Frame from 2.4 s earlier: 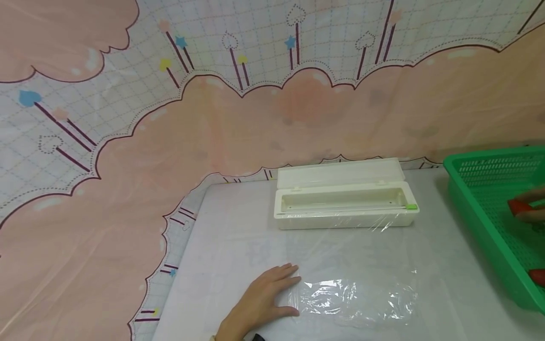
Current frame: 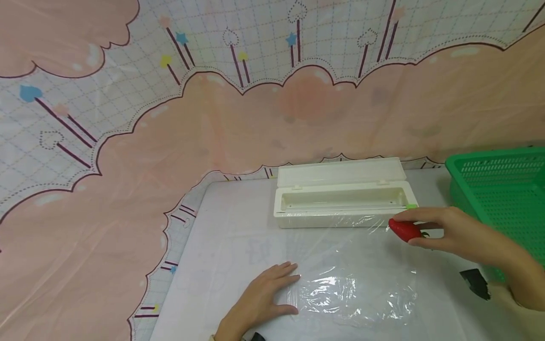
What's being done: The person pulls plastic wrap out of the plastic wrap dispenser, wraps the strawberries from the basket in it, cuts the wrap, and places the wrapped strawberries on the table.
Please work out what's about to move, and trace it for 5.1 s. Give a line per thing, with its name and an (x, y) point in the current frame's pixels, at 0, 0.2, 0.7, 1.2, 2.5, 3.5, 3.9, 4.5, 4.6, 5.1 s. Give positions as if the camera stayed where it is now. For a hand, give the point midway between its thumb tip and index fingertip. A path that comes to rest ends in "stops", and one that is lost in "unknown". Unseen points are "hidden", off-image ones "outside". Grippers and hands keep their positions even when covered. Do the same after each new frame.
red strawberry: (406, 230) (394, 238) (366, 262) (351, 276) (342, 297) stops
right hand: (396, 233) (384, 242) (355, 268) (341, 281) (328, 304) (352, 294) (370, 296) (385, 309) (387, 313) (388, 318)

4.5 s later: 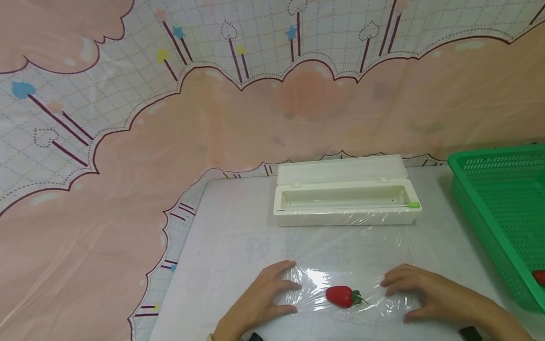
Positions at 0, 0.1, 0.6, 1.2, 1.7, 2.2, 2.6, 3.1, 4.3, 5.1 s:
red strawberry: (341, 296) (341, 296) (341, 296) (341, 296) (341, 296) (341, 296) (341, 294) (342, 285) (338, 276) (339, 271)
clear plastic wrap sheet: (351, 278) (351, 278) (351, 278) (349, 278) (349, 277) (347, 278) (344, 277) (342, 276) (342, 268) (341, 264)
left hand: (293, 300) (293, 300) (292, 303) (290, 312) (287, 314) (283, 309) (280, 293) (276, 278) (281, 263) (280, 264)
right hand: (386, 308) (388, 312) (389, 317) (397, 319) (397, 317) (397, 315) (392, 304) (390, 285) (383, 267) (384, 266)

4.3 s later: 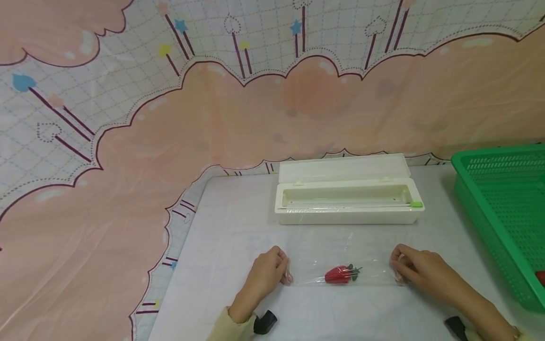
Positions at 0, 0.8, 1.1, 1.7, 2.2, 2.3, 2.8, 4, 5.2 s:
red strawberry: (340, 275) (340, 270) (341, 269) (339, 267) (339, 266) (339, 266) (338, 265) (338, 254) (335, 243)
clear plastic wrap sheet: (344, 267) (343, 263) (342, 264) (343, 262) (342, 262) (342, 262) (343, 262) (343, 251) (342, 243)
left hand: (282, 261) (281, 263) (280, 261) (285, 263) (283, 266) (284, 269) (288, 272) (285, 259) (286, 249)
right hand: (385, 266) (386, 266) (387, 264) (388, 262) (381, 274) (381, 277) (384, 276) (383, 253) (381, 247)

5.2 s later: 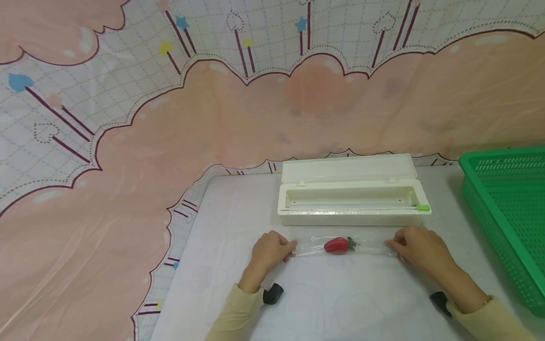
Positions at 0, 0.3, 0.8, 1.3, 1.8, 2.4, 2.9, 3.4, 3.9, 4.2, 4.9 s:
clear plastic wrap sheet: (346, 244) (345, 242) (345, 241) (346, 242) (347, 242) (349, 242) (353, 241) (359, 241) (366, 241) (368, 241) (317, 244)
left hand: (289, 250) (288, 247) (287, 240) (289, 242) (288, 243) (285, 231) (309, 221) (346, 213) (371, 210) (387, 210) (415, 207)
right hand: (386, 249) (387, 248) (400, 251) (394, 245) (394, 246) (394, 245) (395, 243) (394, 236) (394, 230) (396, 226) (402, 225)

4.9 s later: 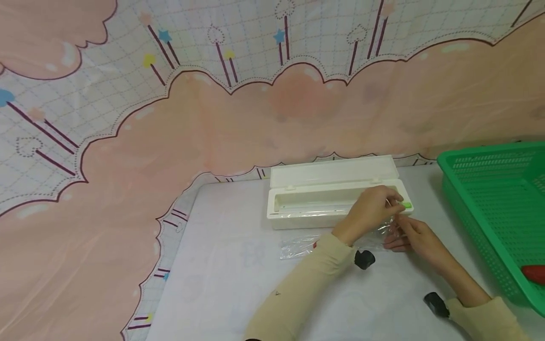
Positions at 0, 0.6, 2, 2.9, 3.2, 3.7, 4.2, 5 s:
clear plastic wrap sheet: (307, 246) (307, 246) (311, 247) (310, 246) (309, 246) (308, 245) (363, 238) (356, 239)
green slide cutter: (407, 205) (405, 206) (397, 206) (390, 207) (386, 208) (384, 207) (378, 206) (356, 207)
left hand: (397, 205) (397, 205) (385, 208) (383, 207) (379, 208) (376, 207) (372, 206) (350, 208)

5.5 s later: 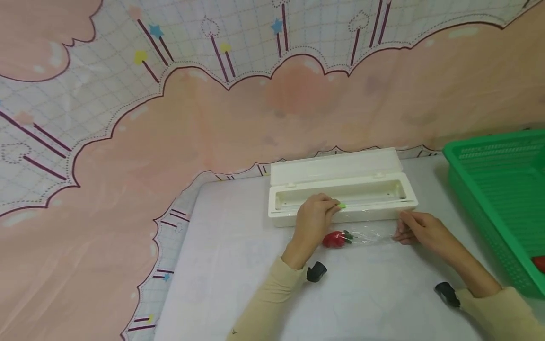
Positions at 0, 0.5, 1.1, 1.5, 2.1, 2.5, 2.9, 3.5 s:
green slide cutter: (341, 206) (326, 207) (312, 207) (302, 208) (296, 209) (280, 209) (274, 210) (273, 210)
left hand: (334, 206) (318, 207) (305, 207) (295, 208) (288, 209) (272, 211) (266, 210) (260, 209)

